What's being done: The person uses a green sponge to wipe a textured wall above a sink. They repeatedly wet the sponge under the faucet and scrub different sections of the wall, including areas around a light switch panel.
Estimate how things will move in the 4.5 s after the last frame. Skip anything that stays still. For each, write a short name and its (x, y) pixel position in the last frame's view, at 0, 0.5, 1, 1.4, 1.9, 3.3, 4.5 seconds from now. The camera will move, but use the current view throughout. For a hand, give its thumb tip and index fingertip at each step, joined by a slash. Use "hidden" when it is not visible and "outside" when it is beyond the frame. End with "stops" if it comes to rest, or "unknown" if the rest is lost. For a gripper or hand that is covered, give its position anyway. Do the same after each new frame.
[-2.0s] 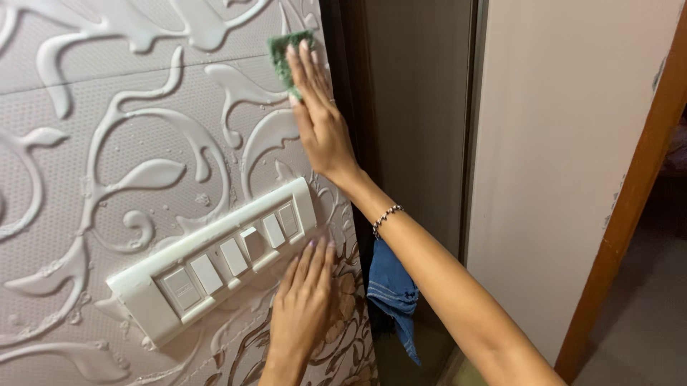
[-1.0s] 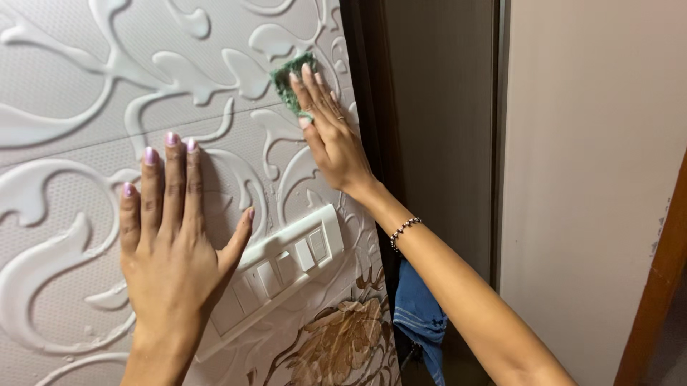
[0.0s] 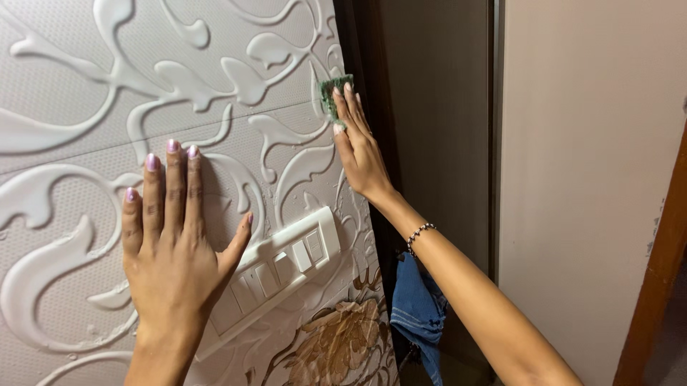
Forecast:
green sponge: (337, 94) (372, 120) (385, 123) (380, 133) (343, 102) (282, 77) (229, 90)
right hand: (338, 127)/(338, 91) (389, 124)/(373, 121) (378, 125)/(385, 120) (373, 123)/(375, 125) (338, 115)/(337, 90) (301, 101)/(280, 70) (286, 122)/(229, 91)

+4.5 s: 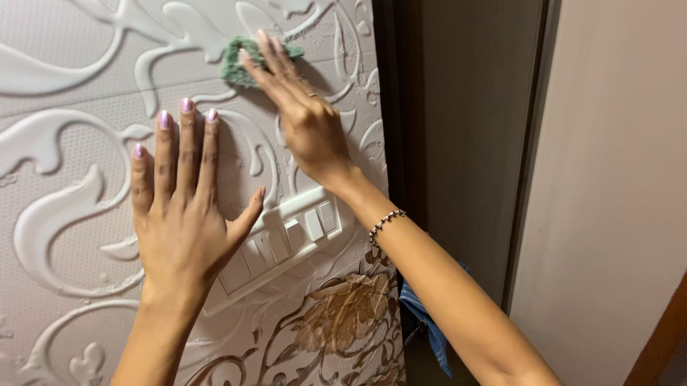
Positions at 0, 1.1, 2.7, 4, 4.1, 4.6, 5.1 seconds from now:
green sponge: (251, 60) outside hidden hidden outside outside outside
left hand: (265, 192)/(207, 115) (263, 185)/(207, 111) (272, 126)/(225, 47) (268, 123)/(225, 40) (267, 122)/(222, 36) (267, 129)/(182, 29) (265, 140)/(175, 44)
right hand: (306, 96)/(250, 60) outside outside outside outside (271, 45)/(237, 8) (243, 60)/(190, 13)

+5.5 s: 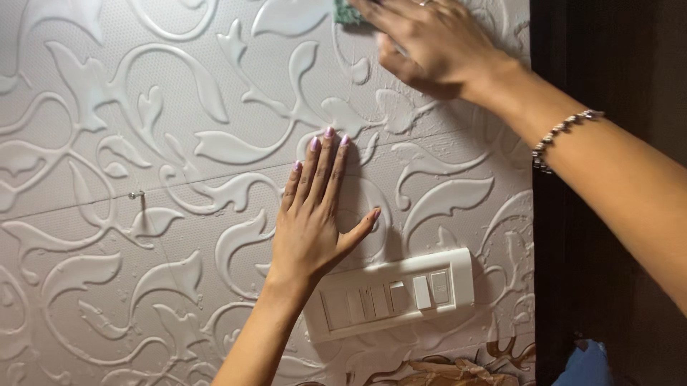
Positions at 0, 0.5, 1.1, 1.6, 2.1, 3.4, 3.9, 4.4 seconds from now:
green sponge: (352, 11) (332, 71) (310, 95) (295, 144) (322, 130) (118, 177) (108, 187) (96, 173)
left hand: (378, 213)/(340, 141) (320, 213)/(285, 142) (283, 218)/(244, 146) (272, 220)/(227, 154) (116, 197)/(79, 152) (57, 204)/(54, 190) (55, 205)/(50, 192) (50, 205)/(50, 201)
right hand: (382, 44)/outside (355, 116)/(325, 77) (334, 142)/(300, 90) (301, 195)/(292, 139) (308, 180)/(328, 119) (130, 236)/(127, 191) (128, 244)/(108, 190) (114, 232)/(96, 176)

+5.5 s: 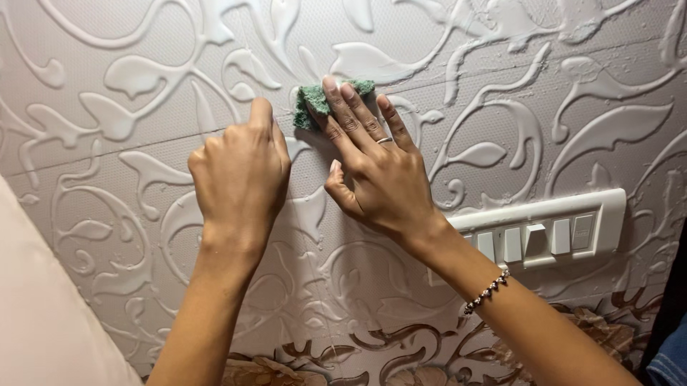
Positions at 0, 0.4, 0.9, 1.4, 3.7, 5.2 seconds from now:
green sponge: (324, 102) (424, 73) (527, 46) (308, 99) outside outside
left hand: (275, 117)/(263, 131) (265, 119)/(256, 135) (255, 122)/(247, 136) (264, 121)/(254, 133) stops
right hand: (336, 168)/(324, 111) (416, 132)/(419, 69) (494, 101)/(526, 37) (318, 161)/(300, 100) (277, 8)/outside (378, 31)/outside

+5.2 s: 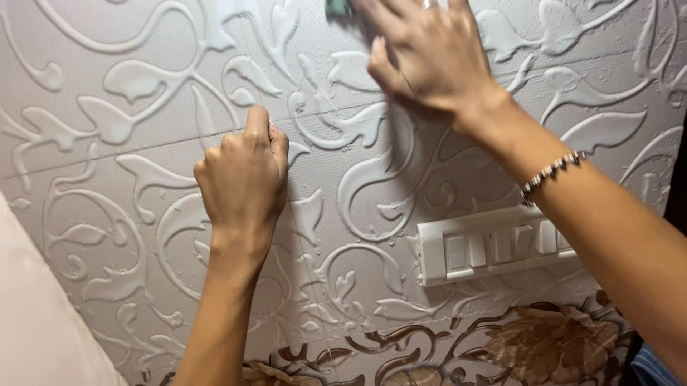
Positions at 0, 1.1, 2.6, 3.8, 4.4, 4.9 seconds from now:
green sponge: (342, 9) outside hidden hidden hidden hidden
left hand: (275, 124)/(265, 138) (269, 124)/(256, 137) (267, 122)/(255, 136) (248, 121)/(237, 137) (238, 136)/(230, 151) (251, 128)/(240, 125)
right hand: (377, 45)/(360, 3) (397, 60)/outside unknown

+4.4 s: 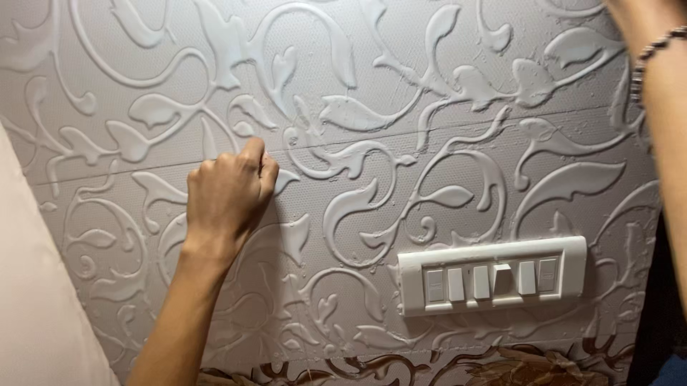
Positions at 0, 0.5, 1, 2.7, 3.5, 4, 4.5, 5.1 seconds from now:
green sponge: hidden hidden hidden hidden (180, 84) (158, 81) (134, 77) (120, 63)
left hand: (264, 158)/(255, 171) (276, 153)/(267, 149) (259, 149)/(252, 144) (220, 136)/(190, 75) (237, 163)/(187, 99) unknown
right hand: (395, 0)/(413, 29) (346, 7)/(364, 42) (237, 56)/(273, 76) unknown

